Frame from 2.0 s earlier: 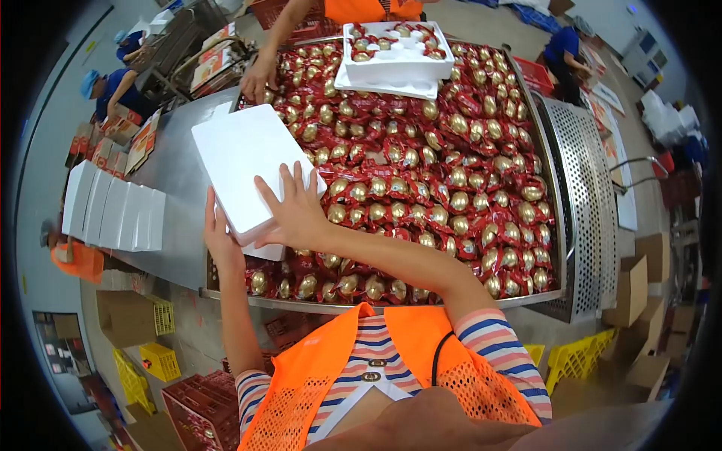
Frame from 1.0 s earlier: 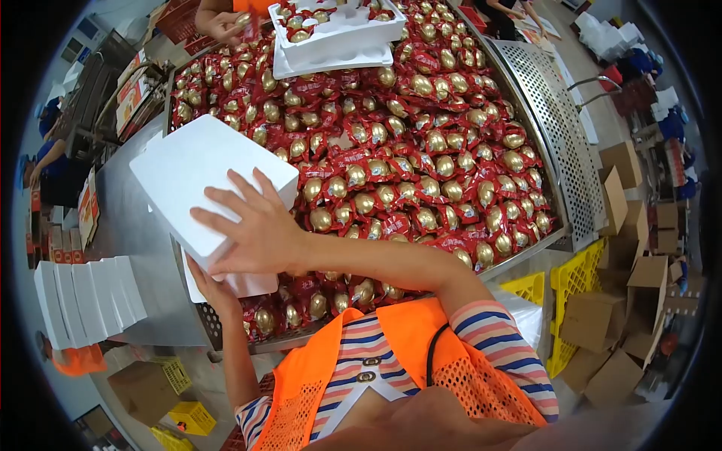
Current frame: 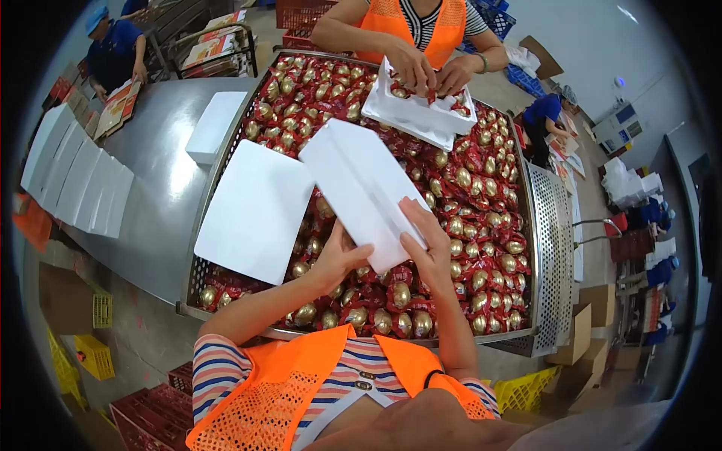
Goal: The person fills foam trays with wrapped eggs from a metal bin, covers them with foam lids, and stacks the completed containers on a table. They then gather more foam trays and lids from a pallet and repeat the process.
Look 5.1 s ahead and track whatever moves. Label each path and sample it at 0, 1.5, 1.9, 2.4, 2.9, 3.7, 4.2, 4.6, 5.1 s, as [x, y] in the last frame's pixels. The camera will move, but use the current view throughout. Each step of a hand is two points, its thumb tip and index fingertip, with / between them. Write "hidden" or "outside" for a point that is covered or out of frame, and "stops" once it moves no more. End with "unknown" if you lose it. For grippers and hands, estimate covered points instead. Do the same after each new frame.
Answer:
white foam egg tray: [355, 197] [370, 256] stops
white foam lid: [385, 186] [427, 225] stops
gold egg in red wrapper: hidden [461, 246] [457, 239] [451, 230] [476, 217] [171, 279] [250, 436] hidden hidden
left hand: [370, 247]/[351, 205] [308, 253]/[299, 224] [335, 239]/[346, 199] [426, 227]/[434, 212] [465, 221]/[474, 207] [194, 273]/[176, 233] [240, 439]/[239, 436] [172, 439]/[169, 438] [336, 253]/[350, 226]
right hand: [402, 238]/[404, 207] [465, 229]/[462, 221] [451, 263]/[453, 239] [454, 232]/[456, 226] [485, 216]/[473, 212] [450, 233]/[445, 224] [420, 239]/[418, 233] [438, 242]/[437, 233] [441, 271]/[436, 249]

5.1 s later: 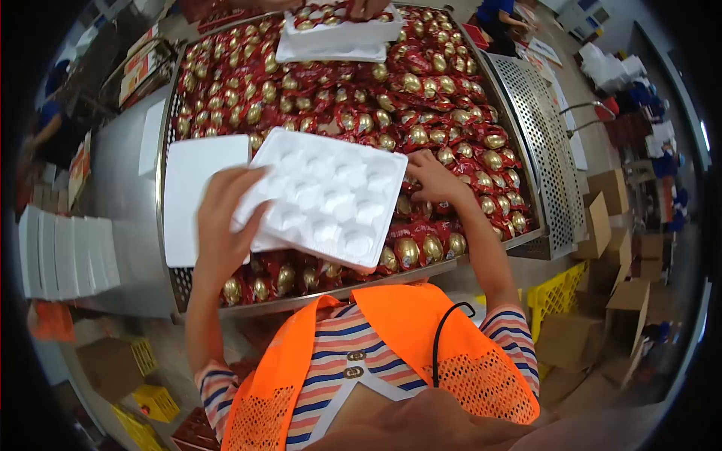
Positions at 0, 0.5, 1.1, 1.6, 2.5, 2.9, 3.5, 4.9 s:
gold egg in red wrapper: hidden [445, 133] [438, 134] [423, 151] [424, 157] [375, 155] [375, 167] [372, 169]
left hand: [260, 207]/[258, 174] [327, 180]/[314, 144] [422, 143]/[431, 127] [407, 130]/[405, 126] [395, 144]/[392, 142] [366, 146]/[364, 148] [350, 159]/[349, 151] [340, 160]/[348, 157]
right hand: [414, 186]/[400, 164] [458, 136]/[447, 122] [453, 132]/[432, 130] [439, 140]/[418, 153] [446, 139]/[445, 144] [423, 140]/[420, 112] [375, 177]/[376, 141] [384, 174]/[374, 152]

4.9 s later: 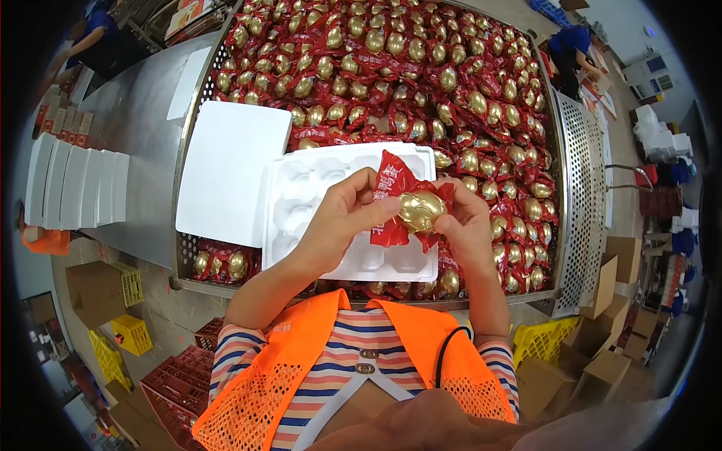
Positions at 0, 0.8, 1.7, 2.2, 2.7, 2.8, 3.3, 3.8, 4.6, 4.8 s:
gold egg in red wrapper: [420, 210] [421, 215] [406, 228] [367, 260] [374, 269] [374, 271] [439, 218] [430, 185] [417, 187] [417, 182]
left hand: [388, 193]/[397, 188] [388, 204]/[410, 189] [380, 239]/[391, 212] [335, 258]/[342, 249] [335, 264]/[344, 259] [338, 265]/[345, 260] [353, 238]/[355, 225] [357, 220]/[364, 178] [361, 223]/[367, 184] [319, 209]/[303, 152]
right hand: [431, 220]/[426, 187] [448, 219]/[430, 189] [422, 246]/[419, 204] [377, 278]/[372, 218] [383, 290]/[381, 237] [385, 292]/[382, 240] [428, 247]/[447, 190] [427, 202]/[436, 171] [422, 190]/[413, 175] [424, 196]/[412, 172]

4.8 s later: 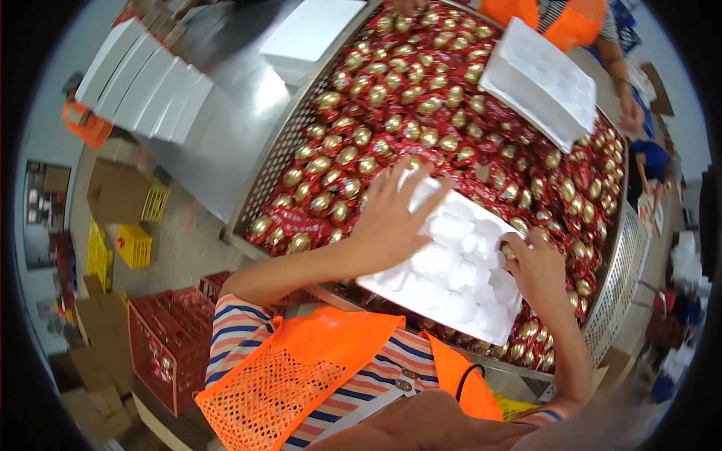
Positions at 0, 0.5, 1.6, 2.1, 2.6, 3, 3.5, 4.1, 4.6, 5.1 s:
white foam egg tray: [442, 254] [429, 242] [346, 131] [343, 154] [349, 171] [354, 176] [349, 177] stops
gold egg in red wrapper: [511, 249] [500, 232] hidden [367, 123] stops
gold egg in red wrapper: hidden hidden hidden hidden [447, 141] [517, 179] [529, 210] [451, 258] [469, 186] [390, 140]
left hand: [428, 239]/[443, 184] [380, 225]/[373, 179] [279, 176]/[295, 160] [285, 198]/[302, 183] [313, 211]/[291, 194] [332, 212]/[279, 193] [420, 228]/[448, 207] [436, 216]/[435, 231] [421, 226]/[434, 217] [360, 217]/[374, 185]
right hand: [512, 264]/[513, 240] [521, 240]/[523, 213] [380, 207]/[375, 192] [385, 213]/[375, 186] [455, 155]/[451, 133] [533, 174]/[516, 157] [548, 197]/[524, 203] [467, 236]/[433, 253] [476, 191]/[486, 171] [383, 149]/[396, 126]

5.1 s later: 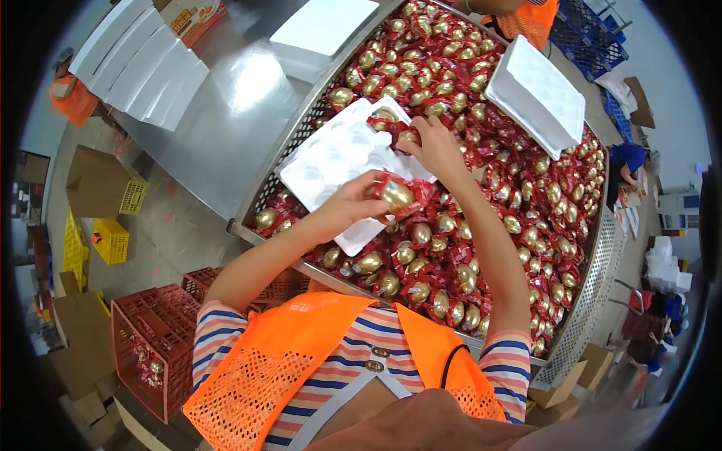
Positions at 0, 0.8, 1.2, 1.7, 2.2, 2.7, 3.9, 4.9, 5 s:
gold egg in red wrapper: [397, 194] [345, 203] [349, 196] [312, 167] [313, 172] [314, 175] stops
gold egg in red wrapper: hidden hidden hidden hidden hidden [427, 230] [460, 206] hidden hidden
left hand: [388, 209]/[398, 180] [348, 224]/[343, 173] [350, 221]/[341, 177] [309, 175]/[310, 157] [311, 182]/[308, 161] [311, 191]/[313, 168] [362, 212]/[368, 189] [337, 203]/[365, 199] [332, 196]/[363, 190]
right hand: [402, 146]/[414, 126] [398, 148]/[404, 140] [358, 206]/[368, 174] [397, 186]/[383, 184] [439, 207]/[428, 201] [423, 254]/[423, 226] [480, 205]/[454, 199] [395, 189]/[395, 182] [396, 190]/[397, 183]

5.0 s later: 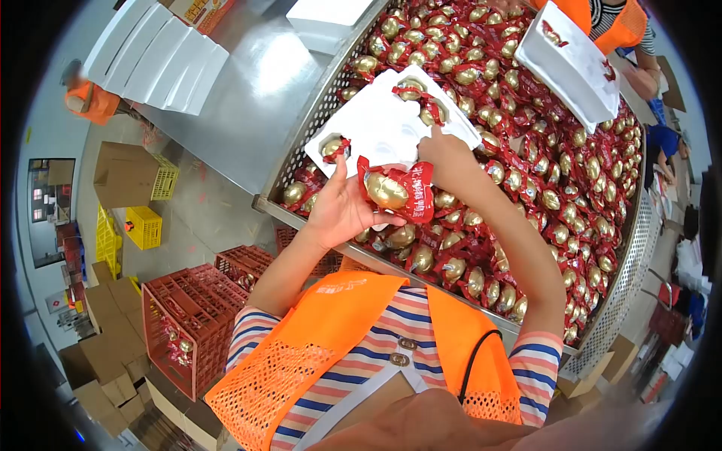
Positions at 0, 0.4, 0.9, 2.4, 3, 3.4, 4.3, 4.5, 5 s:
gold egg in red wrapper: [388, 191] [346, 120] [355, 122] [365, 130] [360, 128] stops
gold egg in red wrapper: hidden hidden hidden [491, 143] [521, 163] [505, 191] [520, 162] [482, 131] hidden
gold egg in red wrapper: hidden hidden hidden hidden hidden hidden hidden [477, 204] [406, 178]
left hand: [358, 166]/[392, 159] [346, 121]/[343, 108] [358, 128]/[353, 109] [358, 130]/[366, 121] [389, 139]/[389, 112] [467, 196]/[468, 193] [485, 209]/[487, 176] [476, 214]/[480, 184] [387, 181]/[403, 157]
right hand: [428, 159]/[429, 152] [424, 159]/[429, 154] [448, 177]/[449, 163] [492, 161]/[503, 139] [539, 164]/[524, 144] [509, 219]/[526, 195] [522, 177]/[532, 153] [481, 146]/[497, 121] [448, 131]/[450, 122]

